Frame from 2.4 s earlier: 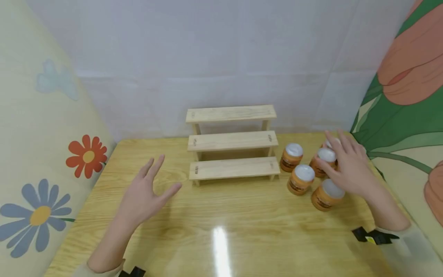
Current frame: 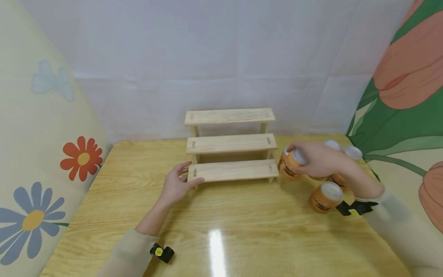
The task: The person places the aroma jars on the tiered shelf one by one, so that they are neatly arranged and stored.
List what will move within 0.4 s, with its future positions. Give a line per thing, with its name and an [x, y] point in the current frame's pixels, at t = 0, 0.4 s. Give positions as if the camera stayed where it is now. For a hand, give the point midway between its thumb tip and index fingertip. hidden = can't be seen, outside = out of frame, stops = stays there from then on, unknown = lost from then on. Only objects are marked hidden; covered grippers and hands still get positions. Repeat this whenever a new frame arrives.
orange aroma jar with white lid: [294, 163] [270, 125]
right hand: [273, 159] [253, 121]

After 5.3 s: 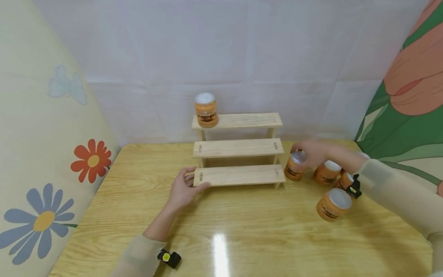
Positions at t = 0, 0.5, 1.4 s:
orange aroma jar with white lid: [295, 166] [295, 167] [304, 121]
right hand: [276, 160] [276, 161] [284, 117]

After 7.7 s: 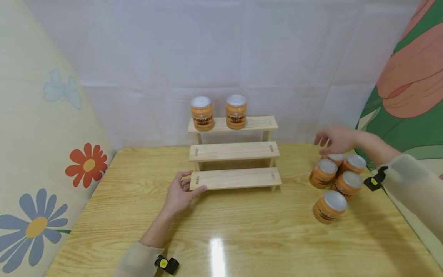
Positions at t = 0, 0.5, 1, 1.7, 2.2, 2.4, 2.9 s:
orange aroma jar with white lid: [323, 173] [323, 173] [322, 174] [318, 175] [314, 148] [312, 137] [301, 113]
right hand: [301, 150] [301, 159] [305, 168] [299, 171] [295, 147] [293, 133] [283, 105]

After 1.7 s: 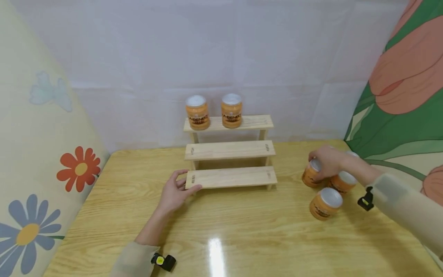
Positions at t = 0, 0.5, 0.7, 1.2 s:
orange aroma jar with white lid: [313, 173] [309, 146] [307, 136] [296, 112]
right hand: [294, 170] [291, 145] [288, 132] [278, 104]

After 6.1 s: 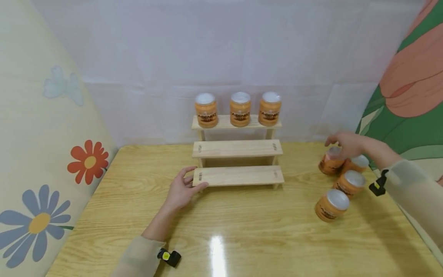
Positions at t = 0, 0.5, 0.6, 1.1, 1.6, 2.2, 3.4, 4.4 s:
orange aroma jar with white lid: [332, 161] [330, 161] [330, 161] [328, 162] [325, 155] [320, 136] [282, 127] [225, 132]
right hand: [310, 151] [313, 157] [313, 157] [310, 159] [307, 150] [302, 131] [267, 120] [208, 125]

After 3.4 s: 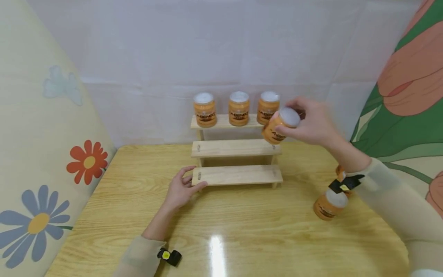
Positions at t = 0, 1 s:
orange aroma jar with white lid: [280, 126] [224, 131]
right hand: [265, 120] [207, 125]

